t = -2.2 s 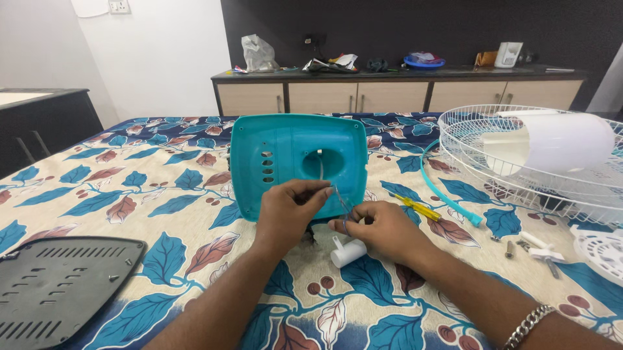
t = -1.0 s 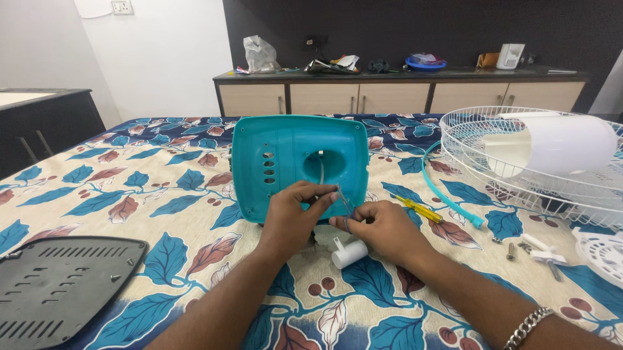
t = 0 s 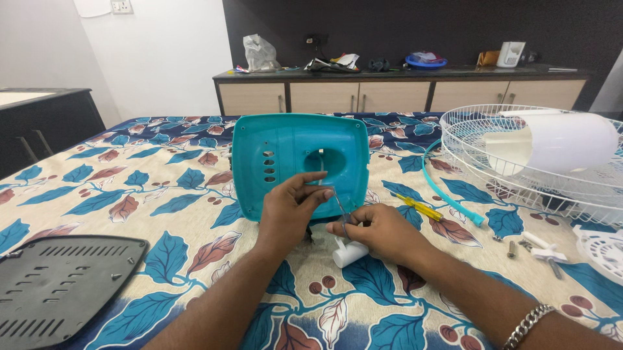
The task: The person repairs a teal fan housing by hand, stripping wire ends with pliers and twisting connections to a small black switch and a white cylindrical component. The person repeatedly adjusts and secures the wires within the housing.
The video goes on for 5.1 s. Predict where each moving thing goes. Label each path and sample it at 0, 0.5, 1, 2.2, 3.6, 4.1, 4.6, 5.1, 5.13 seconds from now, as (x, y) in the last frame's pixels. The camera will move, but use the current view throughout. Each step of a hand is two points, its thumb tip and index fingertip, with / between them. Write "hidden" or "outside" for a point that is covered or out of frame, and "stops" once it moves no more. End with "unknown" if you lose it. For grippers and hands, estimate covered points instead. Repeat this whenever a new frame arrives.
short thin wire piece: (342, 207) (341, 208) (343, 209) (414, 185) (381, 187) (392, 190) (388, 171) (424, 169) (425, 172)
left hand: (326, 192)/(324, 174) (326, 193)/(324, 176) (326, 200)/(326, 188) (321, 191)/(320, 188) (392, 220)/(397, 187) (389, 213)/(402, 187) (386, 183)/(397, 155) (352, 186)/(350, 153) (347, 187)/(343, 156)
right hand: (332, 232)/(344, 238) (331, 231)/(345, 241) (334, 230)/(351, 241) (402, 199)/(420, 198) (377, 198)/(379, 194) (387, 198)/(391, 194) (409, 157)/(391, 169) (426, 157)/(421, 173) (427, 161)/(422, 173)

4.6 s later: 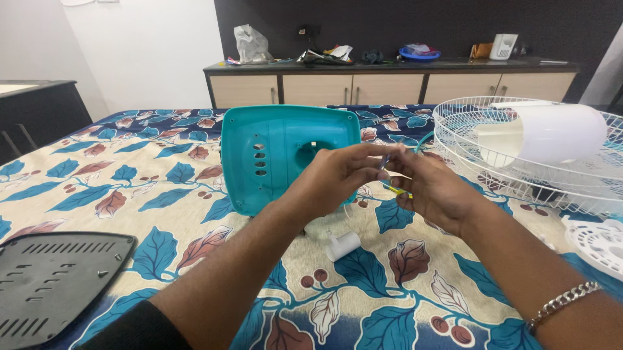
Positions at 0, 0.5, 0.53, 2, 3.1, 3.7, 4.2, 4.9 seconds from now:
white cylindrical capacitor with leads: (343, 246) (343, 246) (343, 246) (385, 222) hidden hidden hidden hidden
short thin wire piece: (384, 163) (420, 161) (421, 164) hidden hidden hidden hidden hidden
left hand: (382, 175)/(393, 147) (347, 178)/(345, 144) (342, 179)/(337, 148) (360, 189)/(355, 176) (333, 174)/(343, 187) (344, 190)/(346, 192) (336, 184)/(335, 184) (337, 197)/(337, 191)
right hand: (405, 148)/(387, 161) (423, 149)/(417, 165) (423, 153)/(418, 165) (376, 169)/(361, 179) (363, 190)/(362, 179) (363, 192)/(358, 184) (361, 190)/(355, 182) (354, 193)/(349, 193)

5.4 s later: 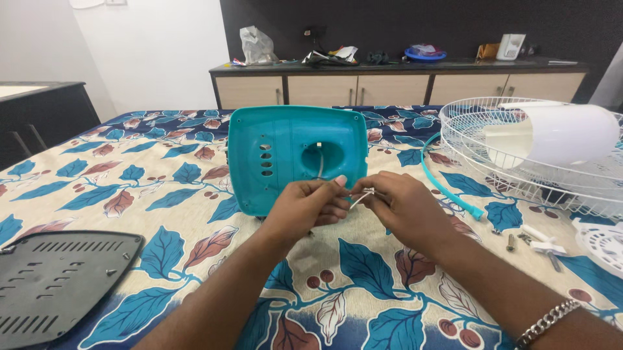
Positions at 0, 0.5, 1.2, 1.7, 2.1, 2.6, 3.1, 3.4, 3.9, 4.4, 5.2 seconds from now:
left hand: (341, 179)/(349, 194) (343, 191)/(343, 198) (336, 190)/(344, 206) (343, 216)/(339, 210) (337, 183)/(343, 207) (343, 210)/(341, 205) (341, 188)/(347, 207) (346, 193)/(350, 200) (335, 175)/(341, 189) (343, 189)/(351, 200) (342, 191)/(348, 207)
right hand: (362, 200)/(355, 187) (361, 197)/(359, 191) (361, 203)/(357, 195) (354, 214)/(351, 215) (364, 200)/(359, 190) (354, 210)/(349, 205) (365, 199)/(358, 188) (361, 199)/(355, 191) (367, 189)/(363, 183) (365, 200)/(359, 187) (365, 201)/(359, 191)

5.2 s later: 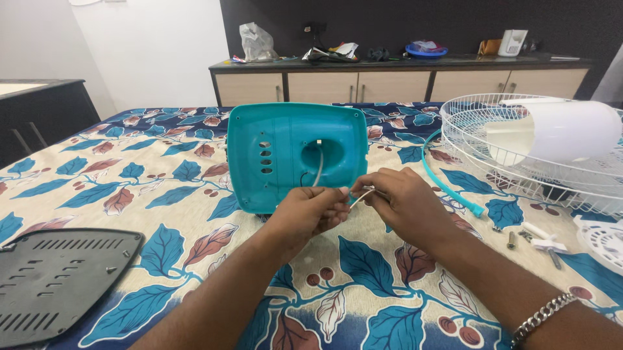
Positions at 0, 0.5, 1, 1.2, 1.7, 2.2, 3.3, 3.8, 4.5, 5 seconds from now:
white cylindrical capacitor with leads: hidden (403, 233) (405, 237) (406, 238) (408, 242) (386, 229) (392, 234) (395, 235) (399, 237) (385, 225)
left hand: (341, 189)/(347, 205) (344, 195)/(338, 195) (344, 189)/(351, 197) (343, 208)/(340, 202) (337, 188)/(330, 182) (334, 176)/(340, 190) (343, 192)/(343, 188) (333, 179)/(343, 199) (345, 194)/(344, 190) (318, 167)/(330, 188)
right hand: (365, 199)/(358, 189) (356, 198)/(352, 199) (366, 196)/(359, 186) (353, 202)/(349, 200) (356, 199)/(356, 205) (363, 184)/(351, 183) (360, 193)/(355, 202) (357, 199)/(355, 194) (363, 190)/(359, 199) (348, 182)/(344, 170)

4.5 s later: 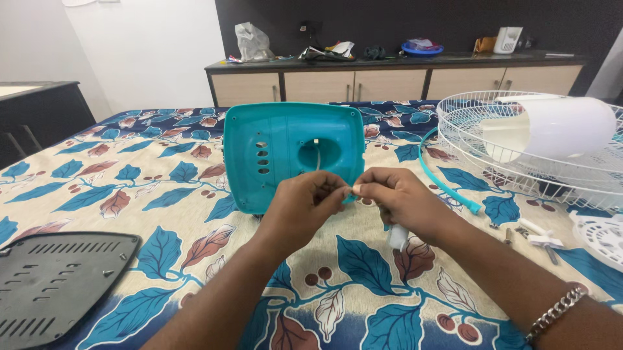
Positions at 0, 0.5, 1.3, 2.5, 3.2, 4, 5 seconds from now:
white cylindrical capacitor with leads: (398, 236) (383, 225) (358, 205) hidden (375, 218) hidden (375, 226)
left hand: (344, 193)/(343, 189) (317, 167)/(329, 188) (302, 157)/(298, 153) (279, 154)/(277, 161) (307, 194)/(307, 193) (305, 178)/(312, 194) (312, 190)/(301, 200)
right hand: (362, 190)/(358, 199) (347, 181)/(343, 170) (320, 149)/(326, 157) (322, 172)/(317, 165) (327, 189)/(332, 196) (330, 195)/(325, 184) (334, 186)/(342, 194)

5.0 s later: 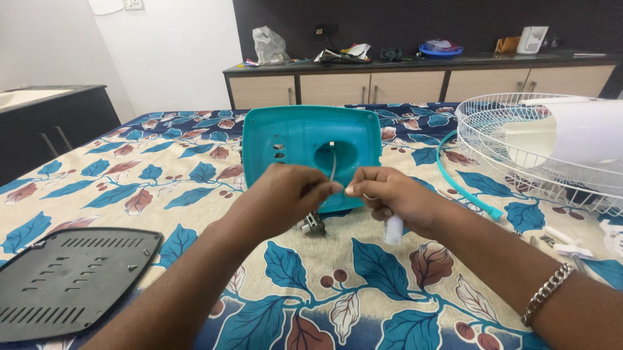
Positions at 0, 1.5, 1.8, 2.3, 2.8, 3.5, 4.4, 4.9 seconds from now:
white cylindrical capacitor with leads: (393, 229) (393, 224) (389, 229) (405, 246) (404, 242) (402, 237) (394, 232) (384, 230)
left hand: (329, 193)/(318, 203) (328, 171)/(329, 201) (335, 189)/(338, 205) (339, 222)/(339, 211) (323, 174)/(335, 207) (343, 211)/(336, 212) (376, 186)/(373, 189) (353, 184)/(344, 174)
right hand: (351, 189)/(359, 197) (355, 184)/(356, 186) (347, 197)/(345, 197) (354, 204)/(370, 209) (353, 197)/(354, 195) (356, 203)/(359, 211) (372, 164)/(370, 175) (378, 175)/(372, 171)

